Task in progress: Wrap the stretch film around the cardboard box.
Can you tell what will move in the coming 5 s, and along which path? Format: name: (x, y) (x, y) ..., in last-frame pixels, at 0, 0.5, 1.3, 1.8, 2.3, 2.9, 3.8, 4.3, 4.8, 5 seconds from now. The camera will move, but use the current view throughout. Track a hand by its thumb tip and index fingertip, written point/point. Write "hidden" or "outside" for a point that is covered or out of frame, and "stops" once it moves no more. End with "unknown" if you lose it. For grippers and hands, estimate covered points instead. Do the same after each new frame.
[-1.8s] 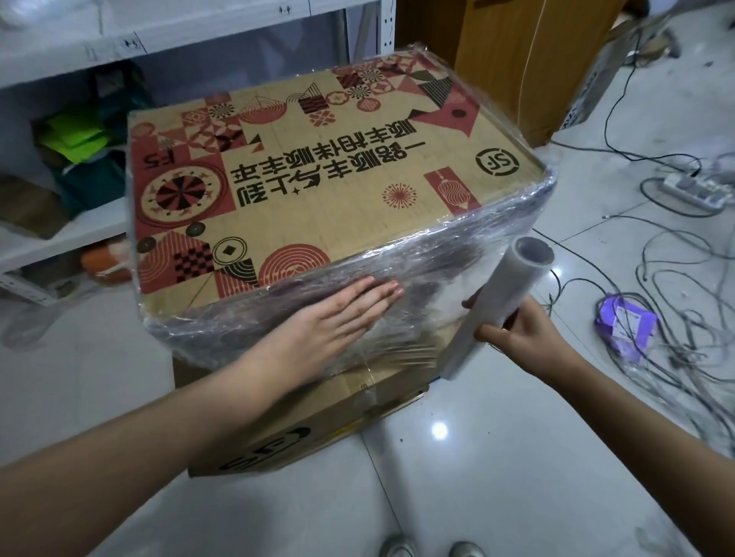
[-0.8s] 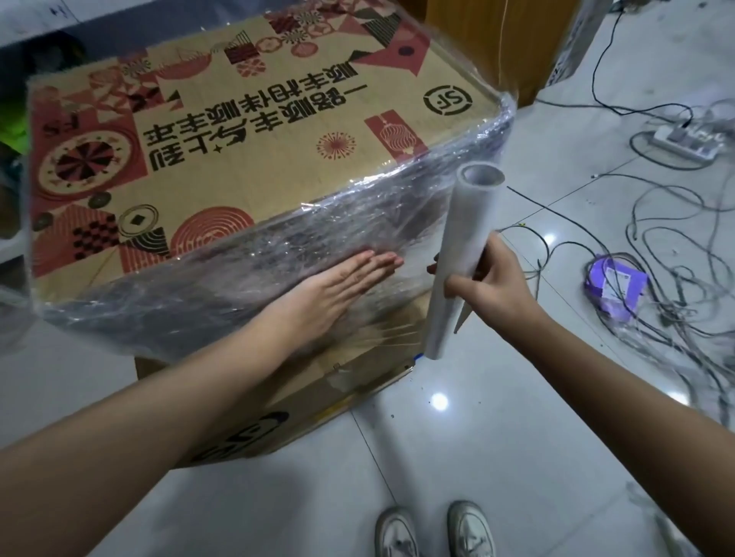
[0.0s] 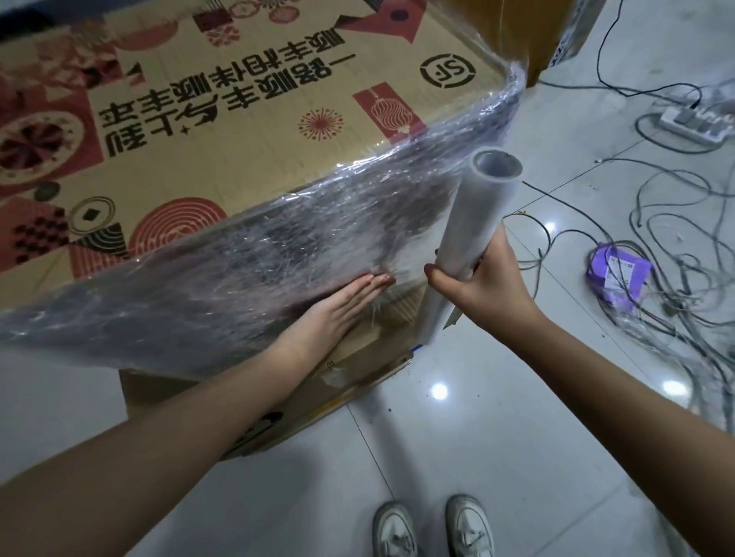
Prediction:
roll of clear stretch film: (465, 241) (471, 236) (468, 236) (478, 241) (488, 235) (507, 225) (528, 208) (524, 196) (518, 177) (519, 172)
left hand: (338, 336)/(375, 297) (344, 335)/(379, 308) (367, 333)/(395, 302) (391, 333)/(410, 305) (364, 310)/(406, 286) (365, 317)/(402, 283) (365, 319)/(400, 287) (420, 315)/(432, 300) (411, 294)/(453, 274) (410, 297)/(451, 271)
right hand: (425, 266)/(454, 234) (434, 266)/(467, 218) (422, 278)/(464, 226) (452, 282)/(469, 236) (452, 274)/(475, 218) (496, 266)/(483, 241) (495, 249)/(504, 212) (509, 241)/(499, 209) (501, 227)/(508, 183) (503, 223)/(509, 175)

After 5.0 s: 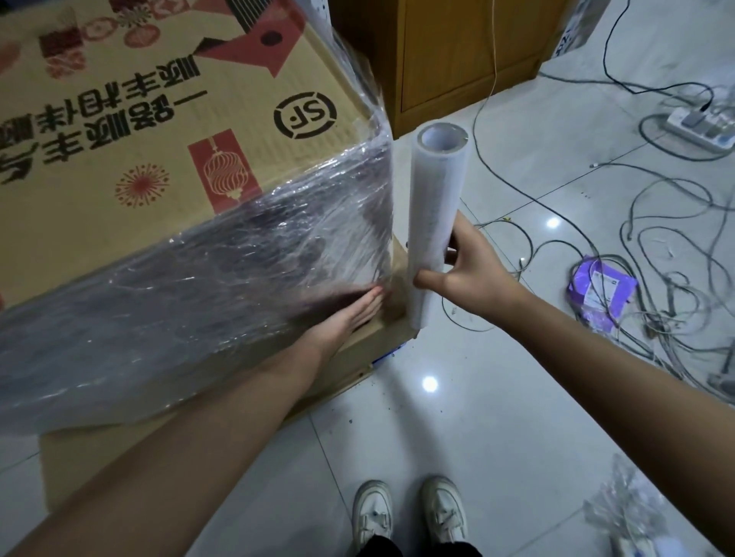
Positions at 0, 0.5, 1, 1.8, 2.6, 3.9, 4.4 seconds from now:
roll of clear stretch film: (432, 221) (432, 216) (434, 221) (439, 226) (433, 235) (416, 184) (417, 176)
left hand: (340, 333)/(384, 307) (366, 330)/(398, 306) (377, 328)/(410, 308) (333, 282)/(379, 240) (298, 247)/(354, 194) (373, 260)/(397, 225) (389, 283)/(385, 238)
right hand: (417, 274)/(417, 226) (421, 273)/(421, 231) (428, 271)/(423, 235) (429, 269)/(424, 232) (419, 278)/(422, 229) (434, 213)/(400, 187) (423, 210)/(404, 173)

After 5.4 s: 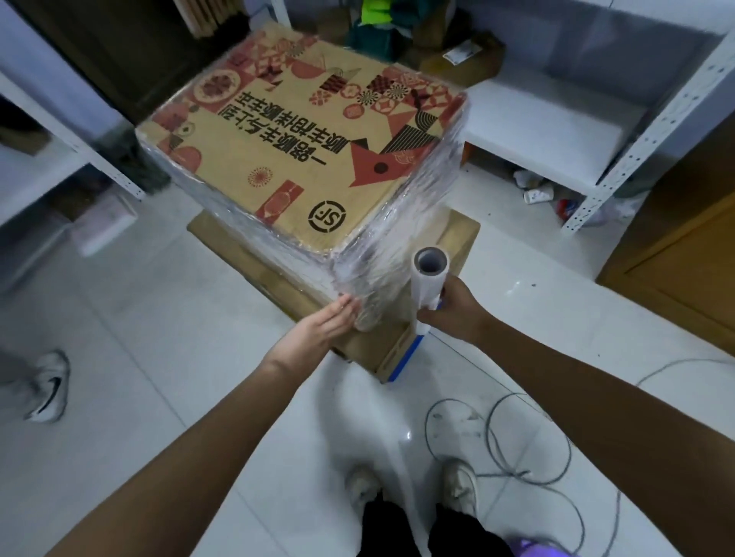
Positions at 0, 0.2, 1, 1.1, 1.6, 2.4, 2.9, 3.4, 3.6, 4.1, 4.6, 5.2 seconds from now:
roll of clear stretch film: (427, 287) (426, 278) (428, 266) (423, 263) (439, 259) (434, 229) (427, 231) (438, 231) (442, 224) (432, 223) (431, 226) (425, 227)
left hand: (327, 335)/(365, 315) (334, 338)/(366, 314) (366, 316)/(368, 315) (367, 319)/(367, 317) (363, 317)/(366, 310) (388, 318)/(428, 298) (385, 325)/(421, 296) (384, 325)/(415, 290) (390, 327)/(415, 286) (405, 326)/(436, 289) (395, 313)/(415, 265) (393, 284)/(409, 237)
right hand: (421, 315)/(414, 288) (425, 302)/(416, 283) (417, 296)/(423, 269) (408, 300)/(421, 271) (420, 296)/(425, 261) (426, 262)/(429, 214) (420, 273)/(431, 241) (435, 269)/(428, 242) (432, 264)/(428, 235) (432, 262)/(427, 234) (431, 263)/(426, 231) (429, 262)/(423, 228)

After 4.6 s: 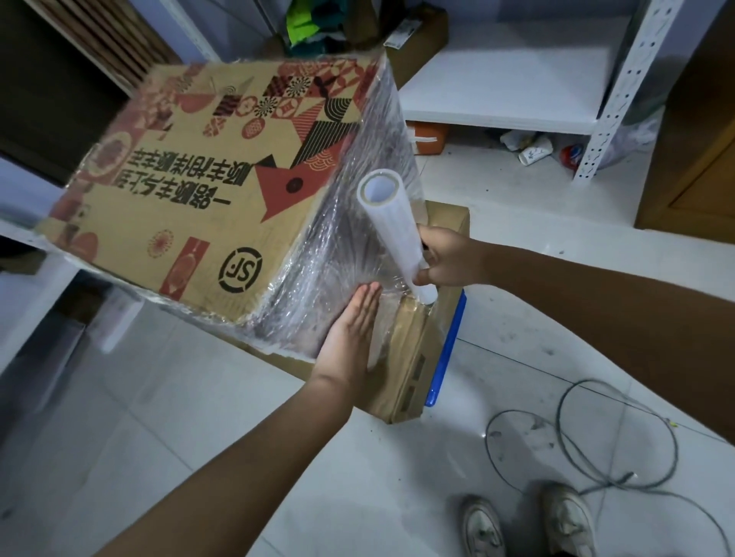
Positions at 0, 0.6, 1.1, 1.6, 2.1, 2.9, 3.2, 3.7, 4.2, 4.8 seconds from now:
roll of clear stretch film: (399, 233) (393, 237) (400, 235) (412, 221) (403, 218) (423, 193) (436, 175) (425, 164) (429, 162) (422, 157)
left hand: (387, 353)/(390, 288) (363, 325)/(360, 262) unknown
right hand: (412, 279)/(396, 241) (410, 278)/(393, 239) (385, 279)/(384, 237) (410, 260)/(400, 222) (408, 254)/(404, 211) (427, 234)/(408, 201) (443, 217)/(421, 182) (420, 214)/(408, 171) (430, 199)/(414, 156) (426, 195)/(405, 157)

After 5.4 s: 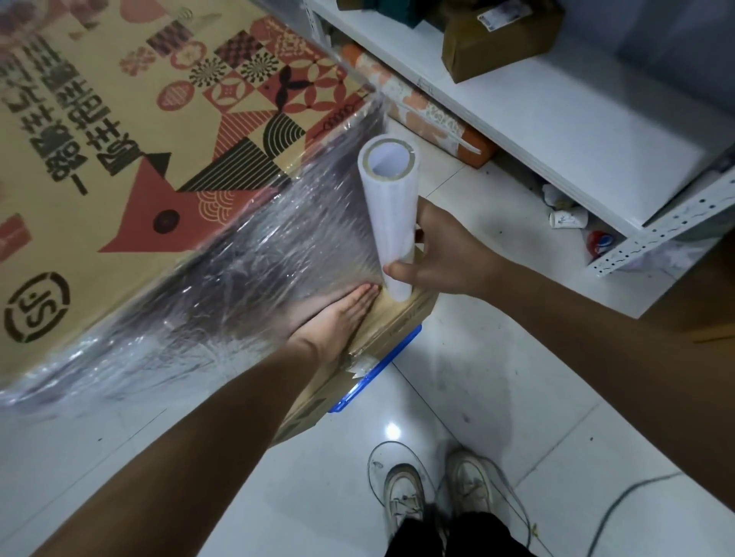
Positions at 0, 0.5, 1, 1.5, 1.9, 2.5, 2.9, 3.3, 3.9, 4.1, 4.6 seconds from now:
roll of clear stretch film: (393, 215) (398, 221) (403, 225) (397, 220) (399, 219) (403, 208) (415, 205) (441, 206) (402, 180) (399, 173) (401, 163)
left hand: (352, 335)/(386, 299) (330, 338)/(364, 294) (322, 343)/(356, 290) (330, 318)/(366, 266) (317, 300)/(345, 229) (329, 324)/(370, 286) (330, 325)/(367, 285) (322, 328)/(363, 288) (363, 315)/(401, 283) (363, 305)/(393, 275) (388, 293)/(417, 271)
right hand: (381, 265)/(379, 210) (381, 267)/(378, 211) (388, 269)/(387, 219) (386, 264)/(385, 217) (384, 264)/(385, 213) (376, 252)/(410, 215) (378, 251)/(408, 205) (414, 247)/(426, 191) (397, 226)/(400, 176) (400, 217)/(397, 175) (402, 211)/(392, 172)

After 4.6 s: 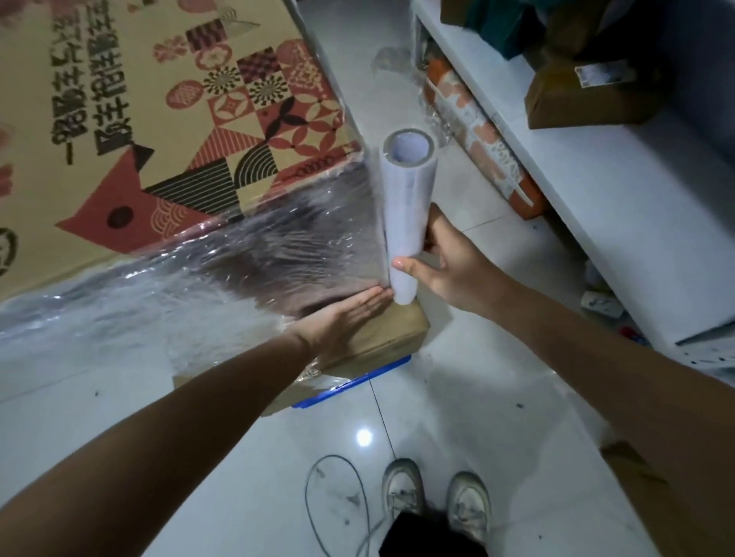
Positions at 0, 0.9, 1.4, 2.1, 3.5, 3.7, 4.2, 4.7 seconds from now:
roll of clear stretch film: (407, 212) (416, 212) (413, 213) (420, 216) (385, 186) (407, 177) (398, 156) (378, 181)
left hand: (361, 329)/(400, 316) (343, 311)/(391, 287) (347, 283)/(396, 234) (342, 281)/(397, 245) (405, 278)/(401, 239) (394, 292)/(397, 252) (399, 301)/(398, 246) (450, 235)/(411, 194)
right hand: (390, 260)/(396, 217) (395, 259)/(397, 210) (396, 262)/(390, 214) (386, 244)/(388, 245) (412, 215)/(377, 193) (424, 202)/(389, 184) (418, 171)/(385, 175) (406, 179)/(375, 192)

